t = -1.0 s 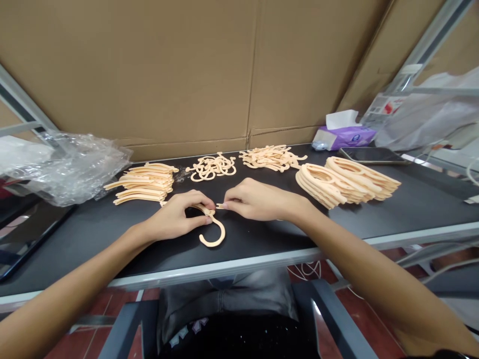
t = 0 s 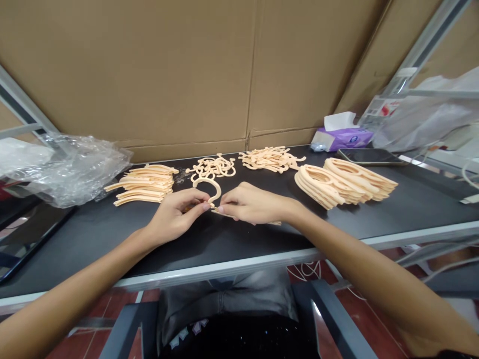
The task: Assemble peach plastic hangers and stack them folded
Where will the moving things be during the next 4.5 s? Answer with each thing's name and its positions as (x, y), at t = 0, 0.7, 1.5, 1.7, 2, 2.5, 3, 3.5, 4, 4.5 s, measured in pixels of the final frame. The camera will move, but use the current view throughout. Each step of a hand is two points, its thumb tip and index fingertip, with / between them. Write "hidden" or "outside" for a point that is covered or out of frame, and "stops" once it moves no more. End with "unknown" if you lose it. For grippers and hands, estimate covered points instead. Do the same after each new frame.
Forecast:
peach hanger hook with attached arm: (210, 203) (210, 203) (211, 208) (211, 211) (212, 216) (212, 217) (211, 214) (211, 204) (206, 197) (211, 196)
peach curved hanger arm: (248, 218) (250, 217) (249, 215) (248, 216) (249, 218) (248, 217) (247, 215) (247, 217) (234, 210) (238, 208)
left hand: (209, 204)/(210, 205) (211, 206)/(213, 207) (209, 213)/(214, 213) (208, 215)/(216, 215) (207, 217)/(213, 222) (206, 216)/(205, 225) (207, 214)/(218, 219) (209, 210)/(213, 208) (205, 202)/(207, 202) (204, 206)/(203, 211)
right hand: (221, 210)/(234, 221) (225, 207)/(233, 219) (227, 208)/(231, 218) (227, 209)/(233, 220) (226, 213)/(236, 222) (223, 214)/(232, 220) (227, 212)/(231, 220) (219, 207)/(232, 218) (217, 212)/(223, 212) (221, 206)/(227, 208)

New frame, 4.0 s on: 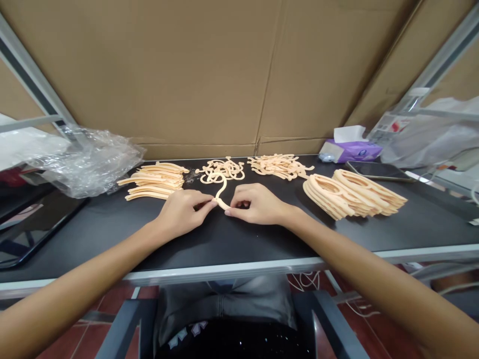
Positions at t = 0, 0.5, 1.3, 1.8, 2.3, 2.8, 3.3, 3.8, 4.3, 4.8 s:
peach hanger hook with attached arm: (217, 197) (221, 197) (220, 202) (219, 203) (219, 204) (220, 204) (222, 204) (216, 205) (204, 201) (205, 195)
peach curved hanger arm: (244, 212) (247, 210) (248, 214) (248, 214) (248, 214) (248, 214) (250, 213) (244, 211) (232, 210) (231, 208)
peach notched hanger end piece: hidden hidden hidden (263, 169) (261, 184) (262, 197) (262, 195) (265, 191) (267, 182) (280, 205)
left hand: (216, 202)/(216, 202) (214, 206)/(212, 211) (203, 198)/(202, 207) (204, 198)/(202, 208) (206, 200)/(208, 206) (207, 201)/(208, 205) (227, 205)/(228, 204) (261, 214)/(259, 215) (251, 209)/(248, 211) (248, 210)/(247, 212)
right hand: (227, 213)/(232, 214) (230, 207)/(236, 210) (268, 160)/(263, 161) (264, 164)/(260, 167) (256, 161)/(248, 163) (242, 183)/(238, 185) (244, 191)/(247, 194) (248, 188)/(245, 190) (250, 177)/(246, 182) (262, 200)/(262, 208)

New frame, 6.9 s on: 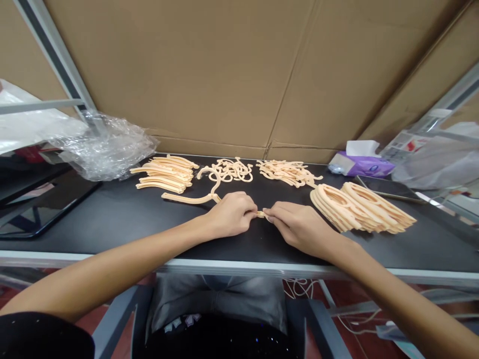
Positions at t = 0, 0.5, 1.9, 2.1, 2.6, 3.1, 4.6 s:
left hand: (255, 213)/(255, 220) (255, 213)/(257, 219) (254, 210)/(255, 212) (256, 210)/(258, 212) (257, 209)/(257, 213) (257, 211)/(253, 214) (189, 215)/(193, 217)
right hand: (271, 217)/(269, 223) (275, 217)/(270, 224) (262, 213)/(262, 215) (263, 212)/(263, 214) (263, 214)/(265, 213) (264, 213)/(261, 213) (276, 162)/(275, 164)

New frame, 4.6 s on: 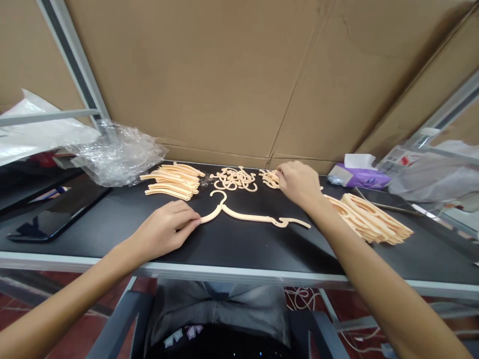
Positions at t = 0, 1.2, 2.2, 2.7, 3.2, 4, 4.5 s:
peach hanger hook with attached arm: (221, 205) (218, 211) (233, 209) stops
peach curved hanger arm: (248, 217) (249, 220) (259, 219) (256, 213) stops
peach notched hanger end piece: (291, 221) (287, 223) (296, 212) (290, 205) stops
peach notched hanger end piece: (281, 179) (176, 204) (163, 223) stops
left hand: (198, 222)/(201, 223) (176, 208)/(185, 204) (173, 221)/(178, 221) (175, 223)/(179, 223) (173, 222)/(176, 228) stops
right hand: (280, 172)/(279, 174) (184, 205)/(186, 204) (186, 223)/(187, 226) (187, 224)/(187, 228) stops

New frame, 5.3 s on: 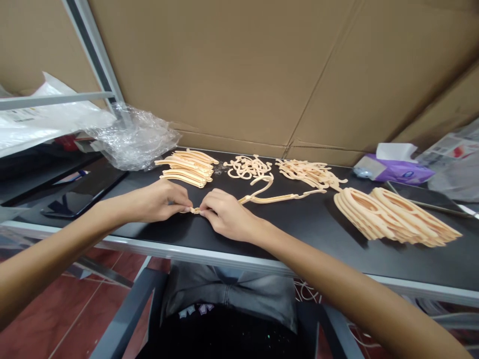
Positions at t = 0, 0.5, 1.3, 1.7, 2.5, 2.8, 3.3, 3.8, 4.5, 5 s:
peach curved hanger arm: (273, 199) (273, 200) (274, 201) (277, 203) (276, 205) (276, 203) (275, 202) (274, 203) (272, 201) (262, 205)
peach notched hanger end piece: (311, 192) (309, 194) (309, 195) (314, 198) (316, 201) (316, 198) (314, 197) (310, 194) (311, 195) (296, 200)
peach notched hanger end piece: (177, 208) (177, 209) (175, 214) (174, 213) (171, 217) (175, 216) (177, 214) (172, 211) (165, 206) (164, 208)
left hand: (190, 208)/(191, 217) (191, 207)/(193, 216) (187, 209)/(187, 218) (187, 209)/(187, 217) (186, 215)/(189, 223) (186, 214)/(185, 225) (189, 213)/(186, 223) unknown
right hand: (201, 211)/(201, 218) (201, 211)/(202, 219) (202, 211)/(203, 218) (203, 210)/(201, 217) (204, 210)/(202, 218) (204, 211)/(203, 219) (204, 212)/(206, 221) (205, 213)/(204, 220) (206, 207)/(201, 210) (278, 195)/(277, 192)

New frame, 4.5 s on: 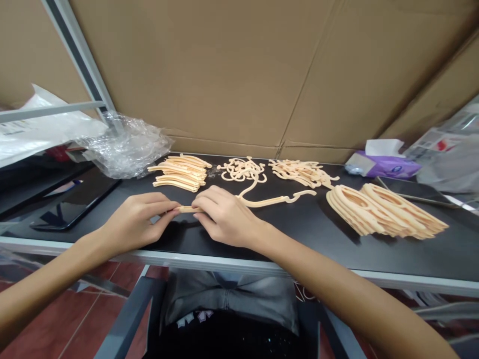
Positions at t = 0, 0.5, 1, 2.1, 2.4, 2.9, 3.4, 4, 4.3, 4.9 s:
peach curved hanger arm: (264, 202) (255, 207) (257, 208) (267, 210) (266, 211) (263, 211) stops
peach notched hanger end piece: (301, 194) (289, 200) (296, 213) (311, 217) (307, 218) (292, 204) (286, 202) (274, 212) stops
left hand: (178, 211)/(182, 211) (177, 213)/(180, 214) (184, 213)/(181, 215) (236, 206)/(238, 205) (237, 208)/(239, 208) (237, 208)/(239, 209) (236, 208)/(242, 209) (236, 210)/(243, 209) (230, 207)/(235, 204) (190, 217)/(182, 213)
right hand: (198, 212)/(194, 216) (270, 195)/(270, 192) (277, 210)/(288, 215) (294, 207)/(302, 216) (289, 212)/(298, 217) (286, 214)/(289, 212) (284, 214)/(288, 213) (284, 217)/(273, 214) stops

